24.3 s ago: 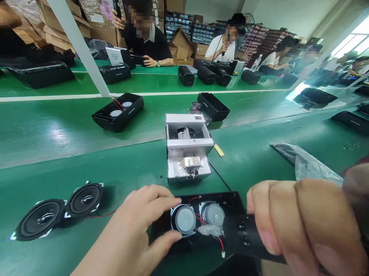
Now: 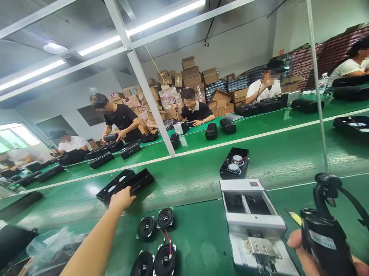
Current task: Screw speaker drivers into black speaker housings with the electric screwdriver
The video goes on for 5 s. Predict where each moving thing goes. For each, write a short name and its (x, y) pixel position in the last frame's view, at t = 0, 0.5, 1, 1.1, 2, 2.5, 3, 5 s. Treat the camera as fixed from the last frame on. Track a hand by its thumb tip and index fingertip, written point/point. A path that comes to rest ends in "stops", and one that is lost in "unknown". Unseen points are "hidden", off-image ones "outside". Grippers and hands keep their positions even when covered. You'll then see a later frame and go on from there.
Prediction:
black electric screwdriver: hidden (341, 236) (321, 251) stops
round speaker driver with red wire: (165, 259) (165, 259) (165, 259) (165, 259) (165, 259) (171, 260) outside outside
round speaker driver with red wire: (142, 266) (142, 266) (142, 266) (142, 266) (142, 266) (142, 266) (142, 266) outside

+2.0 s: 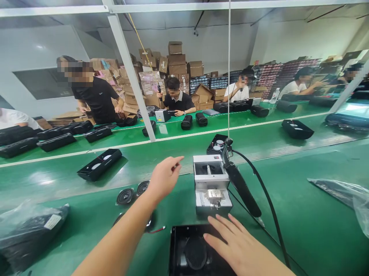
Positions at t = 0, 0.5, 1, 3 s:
round speaker driver with red wire: (148, 220) (148, 216) (191, 245) (220, 249)
round speaker driver with red wire: (120, 220) (120, 220) (120, 220) (142, 262)
left hand: (183, 170)/(181, 163) (150, 224)/(152, 206) (177, 227)/(192, 223) outside/(156, 251)
right hand: (222, 268)/(205, 237) outside/(198, 239) (195, 267)/(194, 227) (231, 268)/(213, 245)

